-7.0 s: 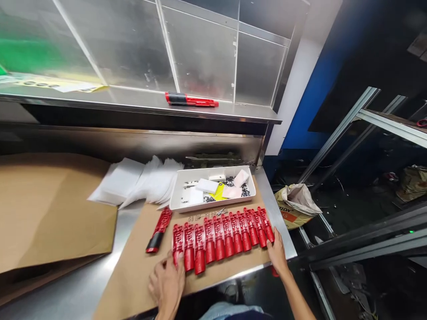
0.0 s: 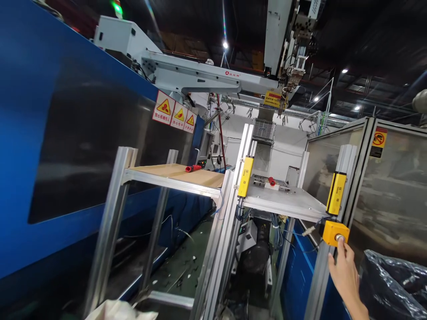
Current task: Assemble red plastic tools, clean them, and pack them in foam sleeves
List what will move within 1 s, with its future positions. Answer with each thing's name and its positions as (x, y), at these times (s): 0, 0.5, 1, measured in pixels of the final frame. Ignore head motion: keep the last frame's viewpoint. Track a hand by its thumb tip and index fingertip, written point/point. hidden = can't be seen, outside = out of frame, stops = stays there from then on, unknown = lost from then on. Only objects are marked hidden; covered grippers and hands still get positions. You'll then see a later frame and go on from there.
right hand: (332, 250)/(340, 239) (334, 254)/(342, 243) (299, 282)/(302, 268)

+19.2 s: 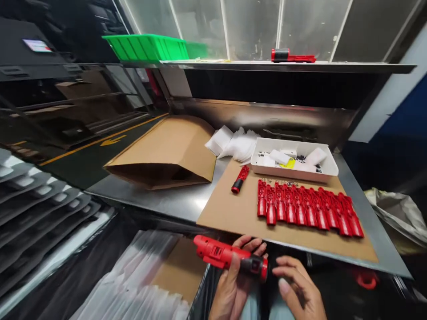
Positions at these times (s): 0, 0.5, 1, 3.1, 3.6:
red tool with black grip: (230, 258) outside hidden hidden hidden
left hand: (233, 254)/(245, 240) outside unknown

